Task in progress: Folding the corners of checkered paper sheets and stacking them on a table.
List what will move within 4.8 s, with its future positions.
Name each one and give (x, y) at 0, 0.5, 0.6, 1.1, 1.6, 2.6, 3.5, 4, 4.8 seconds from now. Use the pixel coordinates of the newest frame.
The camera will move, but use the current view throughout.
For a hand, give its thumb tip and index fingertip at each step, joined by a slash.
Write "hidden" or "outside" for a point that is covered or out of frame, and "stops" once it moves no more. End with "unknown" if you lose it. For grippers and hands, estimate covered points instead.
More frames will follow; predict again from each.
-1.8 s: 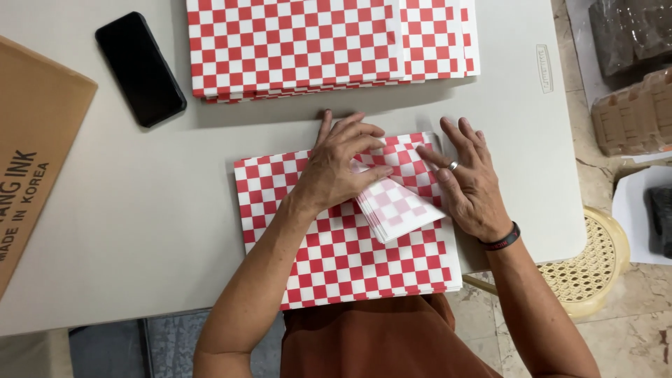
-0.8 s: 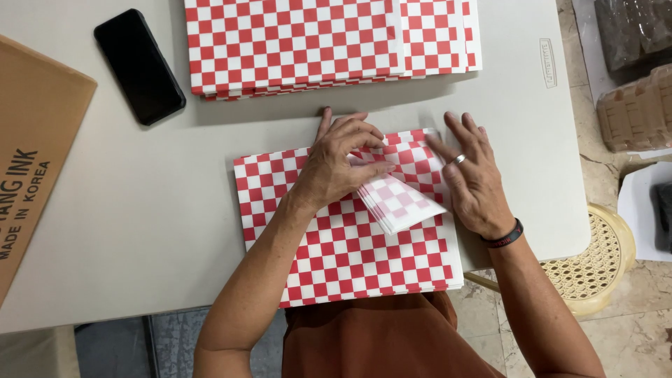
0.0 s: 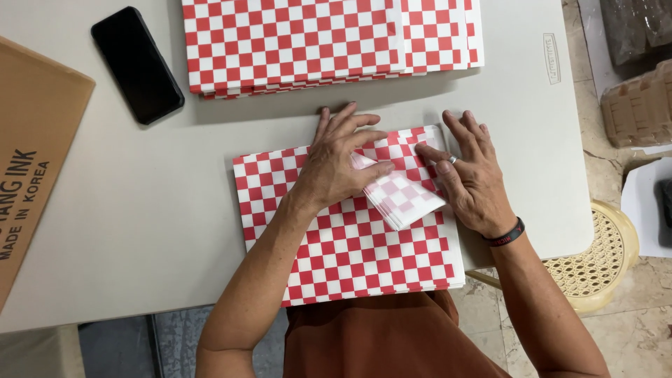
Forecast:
left hand: (392, 171)/(386, 136) (385, 159)/(367, 175) (392, 162)/(364, 170) (373, 169)/(373, 164) (390, 168)/(376, 151) (398, 178)/(392, 132) (393, 173)/(381, 140) (382, 168)/(380, 167) (370, 167)/(371, 168)
right hand: (441, 163)/(419, 145) (456, 155)/(427, 146) (448, 158)/(424, 146) (468, 154)/(436, 136) (446, 158)/(423, 145) (445, 160)/(425, 144) (445, 162)/(421, 148) (459, 156)/(428, 145) (468, 159)/(434, 140)

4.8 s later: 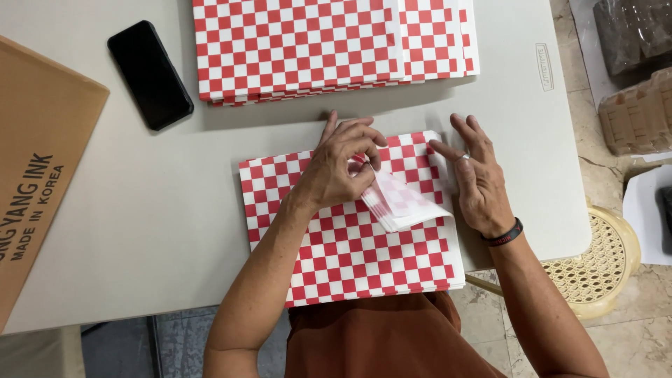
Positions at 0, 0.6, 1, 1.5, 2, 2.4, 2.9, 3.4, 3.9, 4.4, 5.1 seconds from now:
left hand: (370, 170)/(372, 170) (388, 170)/(381, 148) (394, 166)/(366, 174) (385, 171)/(378, 163) (392, 172)/(379, 140) (379, 168)/(376, 164) (389, 168)/(381, 137) (382, 166)/(377, 159) (388, 161)/(398, 149) (389, 176)/(378, 178) (394, 184)/(392, 163)
right hand: (465, 160)/(432, 143) (440, 168)/(416, 153) (454, 156)/(427, 147) (463, 157)/(434, 138) (446, 161)/(423, 149) (466, 157)/(435, 143) (449, 159)/(425, 146) (467, 160)/(439, 135) (432, 220)/(409, 186) (577, 132)/(532, 131) (442, 173)/(429, 144)

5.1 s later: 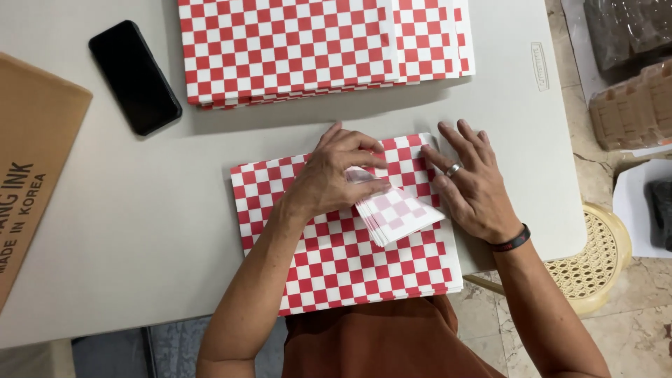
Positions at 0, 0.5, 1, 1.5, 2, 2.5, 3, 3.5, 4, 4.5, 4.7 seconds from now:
left hand: (387, 189)/(385, 167) (388, 180)/(382, 145) (383, 172)/(357, 186) (384, 177)/(381, 161) (385, 179)/(371, 173) (379, 172)/(372, 183) (382, 173)/(382, 160) (388, 176)/(373, 172) (392, 169)/(374, 180) (389, 173)/(383, 166) (391, 178)/(389, 138)
right hand: (437, 177)/(422, 148) (431, 185)/(405, 157) (440, 169)/(417, 151) (460, 172)/(433, 135) (439, 170)/(417, 151) (455, 165)/(425, 147) (444, 173)/(419, 148) (442, 169)/(419, 150) (458, 162)/(427, 147) (440, 171)/(415, 155) (467, 161)/(435, 141)

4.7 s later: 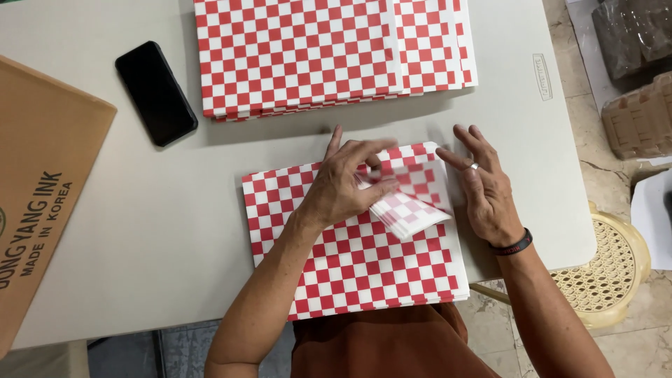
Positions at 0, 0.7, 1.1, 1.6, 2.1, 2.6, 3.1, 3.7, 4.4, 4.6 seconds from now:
left hand: (396, 186)/(393, 148) (399, 186)/(390, 145) (394, 179)/(377, 182) (397, 174)/(383, 187) (394, 179)/(381, 180) (394, 185)/(393, 181) (395, 182)/(384, 172) (395, 181)/(379, 182) (395, 178)/(380, 180) (394, 181)/(392, 171)
right hand: (470, 169)/(439, 150) (452, 177)/(427, 155) (449, 174)/(426, 160) (466, 169)/(433, 159) (447, 176)/(422, 163) (465, 169)/(435, 156) (451, 178)/(425, 159) (448, 174)/(426, 161) (449, 173)/(426, 161) (444, 181)/(419, 165)

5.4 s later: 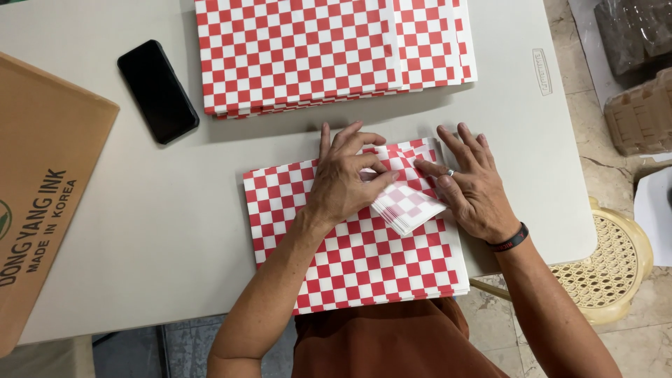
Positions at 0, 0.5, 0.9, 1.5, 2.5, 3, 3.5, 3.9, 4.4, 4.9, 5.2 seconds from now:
left hand: (396, 176)/(385, 174) (400, 183)/(386, 182) (391, 206)/(389, 182) (378, 193)/(385, 186) (392, 181)/(388, 173) (394, 175)/(379, 176) (398, 178)/(393, 153) (392, 177)/(392, 169) (390, 172)/(399, 154) (388, 183)/(380, 186) (390, 178)/(381, 180)
right hand: (442, 177)/(417, 161) (523, 151)/(481, 171) (548, 174)/(521, 196) (471, 184)/(461, 178) (472, 173)/(445, 144) (442, 176)/(420, 155) (448, 186)/(451, 147) (445, 185)/(436, 168) (444, 198)/(424, 194) (451, 175)/(434, 154) (446, 182)/(420, 161)

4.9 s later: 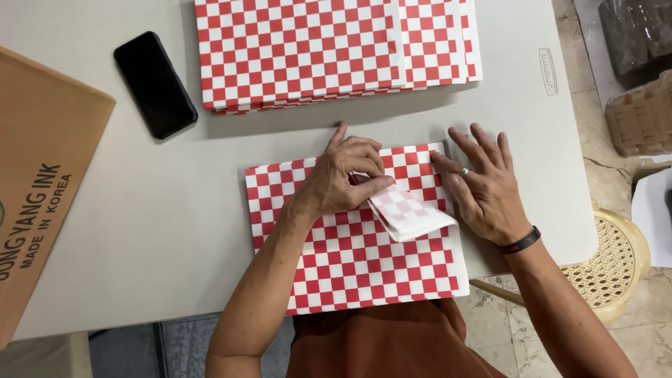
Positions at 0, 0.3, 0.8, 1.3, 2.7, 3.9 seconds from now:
left hand: (389, 183)/(380, 186) (390, 178)/(382, 179) (397, 175)/(386, 184) (390, 155)/(391, 149) (396, 153)/(392, 156) (401, 162)/(385, 181)
right hand: (453, 176)/(435, 154) (448, 183)/(421, 161) (452, 173)/(431, 157) (467, 172)/(436, 150) (477, 171)/(442, 148) (457, 172)/(429, 159)

